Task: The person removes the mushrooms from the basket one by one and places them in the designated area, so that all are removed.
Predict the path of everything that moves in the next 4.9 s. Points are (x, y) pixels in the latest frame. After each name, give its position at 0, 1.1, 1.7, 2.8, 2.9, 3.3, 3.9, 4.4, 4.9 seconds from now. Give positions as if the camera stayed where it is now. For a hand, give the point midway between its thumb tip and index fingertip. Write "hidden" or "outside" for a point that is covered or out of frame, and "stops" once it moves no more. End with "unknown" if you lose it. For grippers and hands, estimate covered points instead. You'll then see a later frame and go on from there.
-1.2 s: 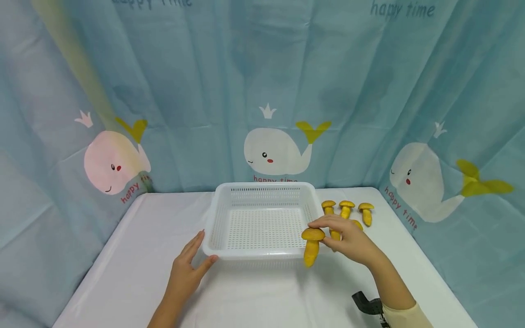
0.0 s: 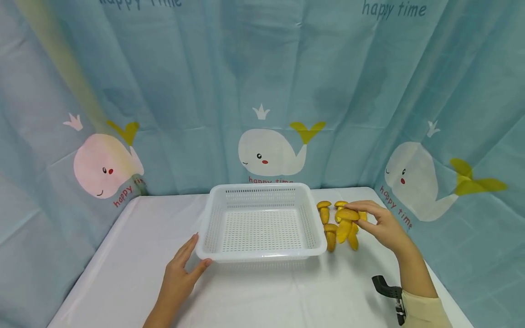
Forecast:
yellow mushroom: (345, 224) (371, 227) (372, 233) (369, 237) stops
right hand: (349, 216) (373, 218) (373, 226) (371, 230) (371, 230) (371, 229) (372, 230) (377, 226) (378, 218)

